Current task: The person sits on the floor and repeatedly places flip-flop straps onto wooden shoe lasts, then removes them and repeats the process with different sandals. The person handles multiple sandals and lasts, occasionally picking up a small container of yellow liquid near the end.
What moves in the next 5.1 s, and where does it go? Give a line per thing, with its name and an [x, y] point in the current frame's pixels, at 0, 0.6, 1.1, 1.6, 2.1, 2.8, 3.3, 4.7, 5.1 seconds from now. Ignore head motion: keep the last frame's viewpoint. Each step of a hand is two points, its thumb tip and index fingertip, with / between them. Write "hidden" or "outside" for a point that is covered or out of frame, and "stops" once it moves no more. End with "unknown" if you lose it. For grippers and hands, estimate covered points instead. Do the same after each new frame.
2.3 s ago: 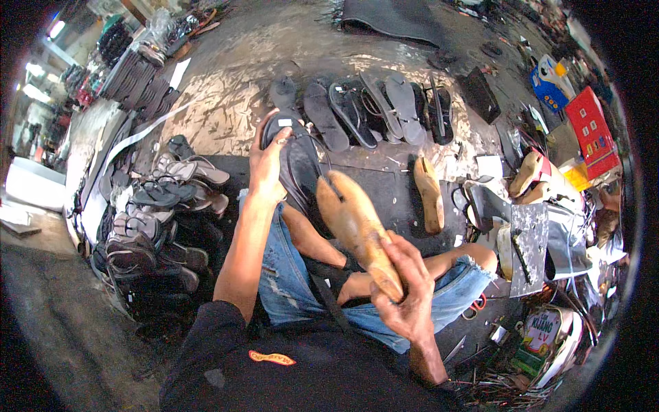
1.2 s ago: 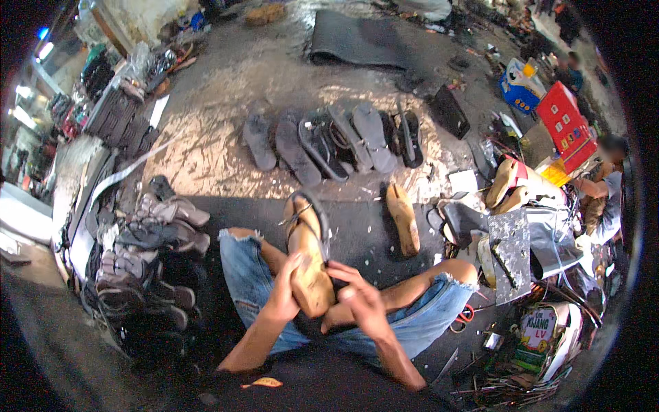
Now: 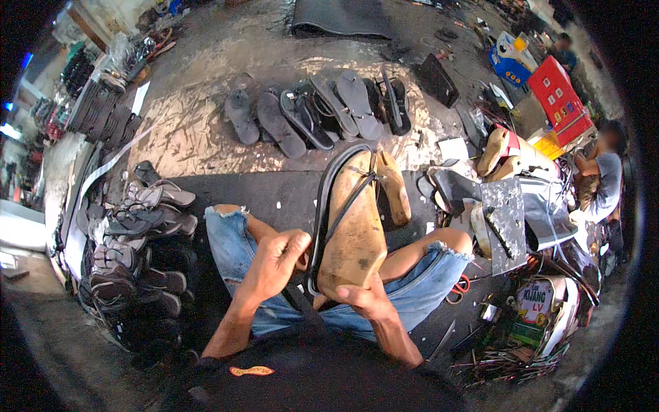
wooden shoe last: [353, 229] [319, 210] [343, 179] [343, 179] [343, 179] [343, 179] [343, 179] [356, 197] [315, 226]
black flip-flop: [329, 216] [321, 191] [282, 187] [300, 199] [203, 151] hidden hidden hidden hidden
pink flip-flop with dark sole: [333, 106] [333, 106] [333, 106] [333, 106] [318, 120] [295, 144] [320, 233] [253, 180] [280, 192]
left hand: [307, 240]/[309, 247] [295, 237]/[300, 219] [263, 220]/[260, 202] [276, 232]/[270, 231] [213, 194]/[209, 186] [219, 174]/[213, 154] [299, 243]/[326, 226] [226, 145]/[233, 120] [268, 158]/[261, 129]
right hand: [335, 292]/[340, 241] [299, 268]/[349, 211] [355, 183]/[357, 168] [326, 169]/[325, 160] [354, 129]/[360, 111] [352, 183]/[358, 173] [353, 183]/[349, 178] [364, 235]/[369, 202] [333, 277]/[344, 238]

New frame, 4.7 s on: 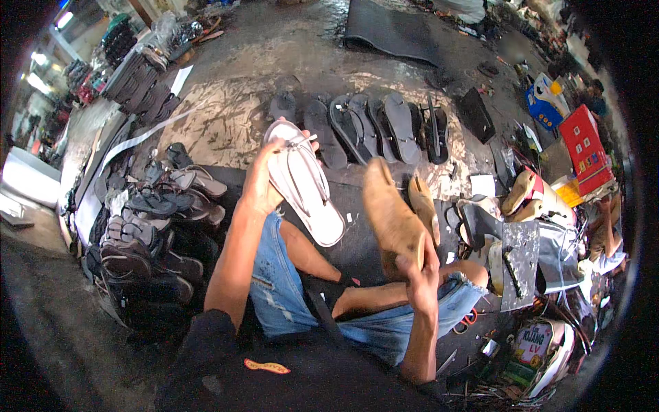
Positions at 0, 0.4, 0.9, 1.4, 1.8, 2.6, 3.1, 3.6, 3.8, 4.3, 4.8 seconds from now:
wooden shoe last: [393, 219] [353, 241] [350, 236] [365, 239] [376, 241] [326, 300] [373, 242] [361, 252] [352, 231] [354, 253] [390, 201]
pink flip-flop with dark sole: [304, 185] [334, 203] [341, 222] [358, 242] [356, 232] [348, 278] [380, 228] [350, 231] [351, 218] [300, 175] [329, 220]
left hand: [283, 145]/[291, 121] [326, 167]/[320, 137] [317, 180]/[332, 159] [337, 203]/[338, 179] [312, 200]/[317, 184] [307, 309]/[337, 294] [363, 252]/[349, 236] [339, 291]/[358, 278] [349, 283]/[363, 261] [278, 197]/[278, 187] [301, 263]/[300, 247]
right hand: [398, 257]/[407, 227] [365, 292]/[382, 257] [364, 276]/[380, 246] [391, 267]/[352, 258] [388, 262]/[366, 250] [351, 327]/[336, 328] [333, 307]/[378, 255] [352, 334]/[393, 255] [341, 300]/[384, 235] [347, 289]/[380, 247] [350, 195]/[346, 188]

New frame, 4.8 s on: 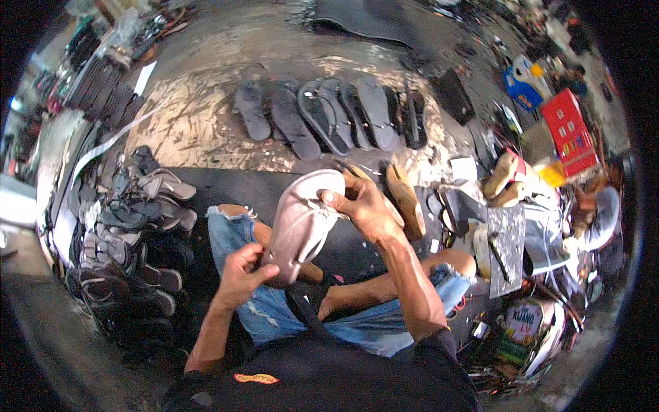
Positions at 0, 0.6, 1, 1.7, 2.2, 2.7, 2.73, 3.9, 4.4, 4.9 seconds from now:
wooden shoe last: [406, 201] [406, 201] [406, 201] [406, 201] [406, 201] [406, 201] [406, 201] [403, 198] [363, 246] [326, 247]
pink flip-flop with dark sole: [303, 225] [108, 174] hidden hidden hidden hidden hidden hidden hidden hidden
pink flip-flop with dark sole: [377, 111] [387, 111] [365, 107] [362, 276] [359, 273] [366, 278] [367, 277] [280, 208] [259, 193] [313, 236]
left hand: [278, 267]/[276, 249] [106, 180]/[113, 185] [195, 180]/[184, 161] [327, 282]/[361, 269] [332, 298]/[358, 293] [334, 295]/[353, 290] [333, 294]/[351, 290] [258, 173]/[277, 141] [226, 154]/[211, 132] [288, 182]/[302, 164]
right hand: [324, 193]/[320, 184] [401, 148]/[401, 128] [420, 154]/[425, 143] [356, 256]/[354, 244] [360, 260]/[351, 260] [359, 279]/[354, 270] [359, 280]/[354, 271] [409, 232]/[415, 194] [401, 265]/[380, 256] [339, 297]/[362, 265]

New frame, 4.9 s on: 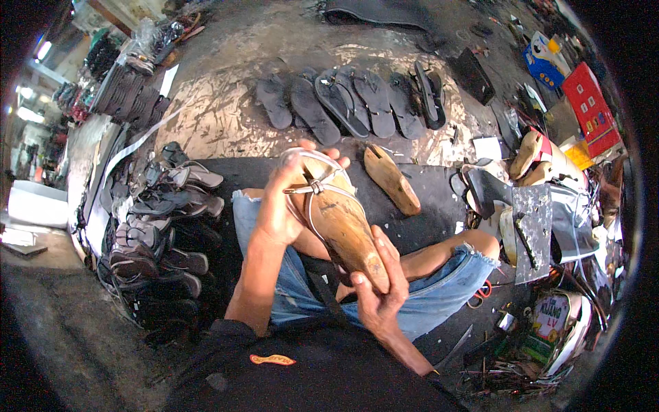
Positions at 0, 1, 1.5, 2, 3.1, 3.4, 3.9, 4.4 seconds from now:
wooden shoe last: [343, 225] [307, 264] [354, 227] [381, 238] [438, 177] [446, 167] stops
pink flip-flop with dark sole: [319, 206] [327, 243] [357, 206] [341, 224] [329, 183] [341, 198] [151, 165] hidden
black flip-flop: [425, 94] [425, 94] [425, 94] [425, 94] [425, 94] [425, 94] [433, 81] [451, 69]
black flip-flop: [435, 101] [435, 101] [435, 101] [435, 101] [435, 101] [435, 101] [428, 89] [445, 79]
left hand: [295, 158]/[310, 142] [266, 253]/[314, 247] [356, 230]/[343, 209] [332, 264]/[341, 253] [302, 237]/[359, 229] [329, 251]/[326, 234] [161, 182]/[162, 178] [127, 160]/[119, 158]
right hand: [351, 271]/[374, 238] [345, 281]/[332, 291] [361, 258]/[361, 242] [369, 308]/[374, 242] [403, 131]/[398, 113] [341, 170]/[340, 169] [454, 88]/[457, 83] [468, 102]/[472, 94]

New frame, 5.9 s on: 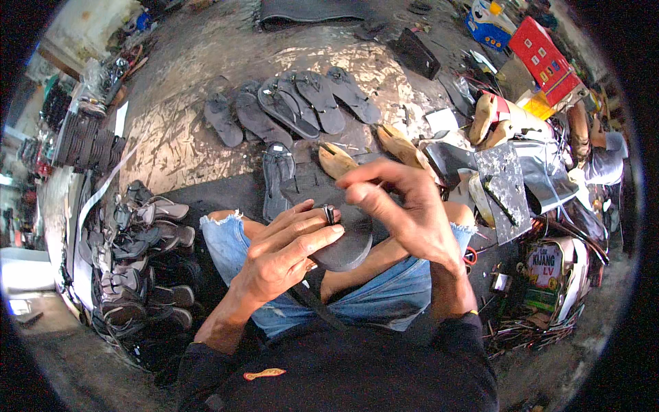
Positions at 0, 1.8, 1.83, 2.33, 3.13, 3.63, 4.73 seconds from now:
wooden shoe last: [406, 150] [392, 174] [380, 182] [316, 230] [303, 236] [325, 245] [323, 206]
black flip-flop: [335, 229] [245, 192] [245, 192] [266, 200] [306, 206] [328, 214] [298, 191]
left hand: [318, 251]/[341, 225] [215, 163]/[212, 146] [216, 161]/[210, 144] [262, 171]/[260, 147] [283, 234]/[303, 231] [326, 266]/[313, 218] [322, 258]/[332, 230]
right hand: [352, 194]/[349, 187] [402, 197]/[400, 178] [399, 206]/[396, 188] [337, 271]/[346, 231] [334, 238]/[319, 245] [331, 268]/[321, 271] [323, 284]/[346, 198]

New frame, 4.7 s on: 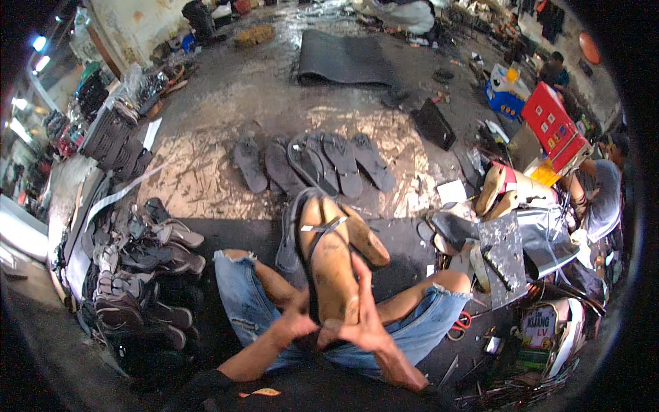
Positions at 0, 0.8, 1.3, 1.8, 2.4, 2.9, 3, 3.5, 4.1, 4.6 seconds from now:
wooden shoe last: [332, 263] [389, 241] [420, 228] [420, 228] [420, 228] [420, 228] [420, 228] [420, 228] [420, 228] [415, 218]
black flip-flop: [314, 247] [326, 254] [303, 280] [89, 250] hidden hidden hidden hidden hidden hidden
black flip-flop: [289, 237] [289, 237] [289, 237] [310, 228] [309, 253] [331, 284] [329, 283] [326, 275] [299, 254] [266, 244]
left hand: [324, 309]/[337, 285] [296, 279]/[345, 295] [293, 315]/[282, 296] [98, 254]/[92, 263] [292, 260]/[282, 234] [321, 297]/[340, 285] [319, 296]/[337, 287] [325, 308]/[339, 300] [287, 245]/[286, 218] [234, 207]/[237, 191]
right hand: [323, 330]/[354, 258] [384, 201]/[382, 187] [314, 243]/[321, 225] [313, 235]/[320, 222] [328, 302]/[326, 277] [336, 271]/[336, 263] [336, 270]/[332, 267] [336, 272]/[344, 244] [383, 225]/[400, 203] [418, 232]/[421, 220]

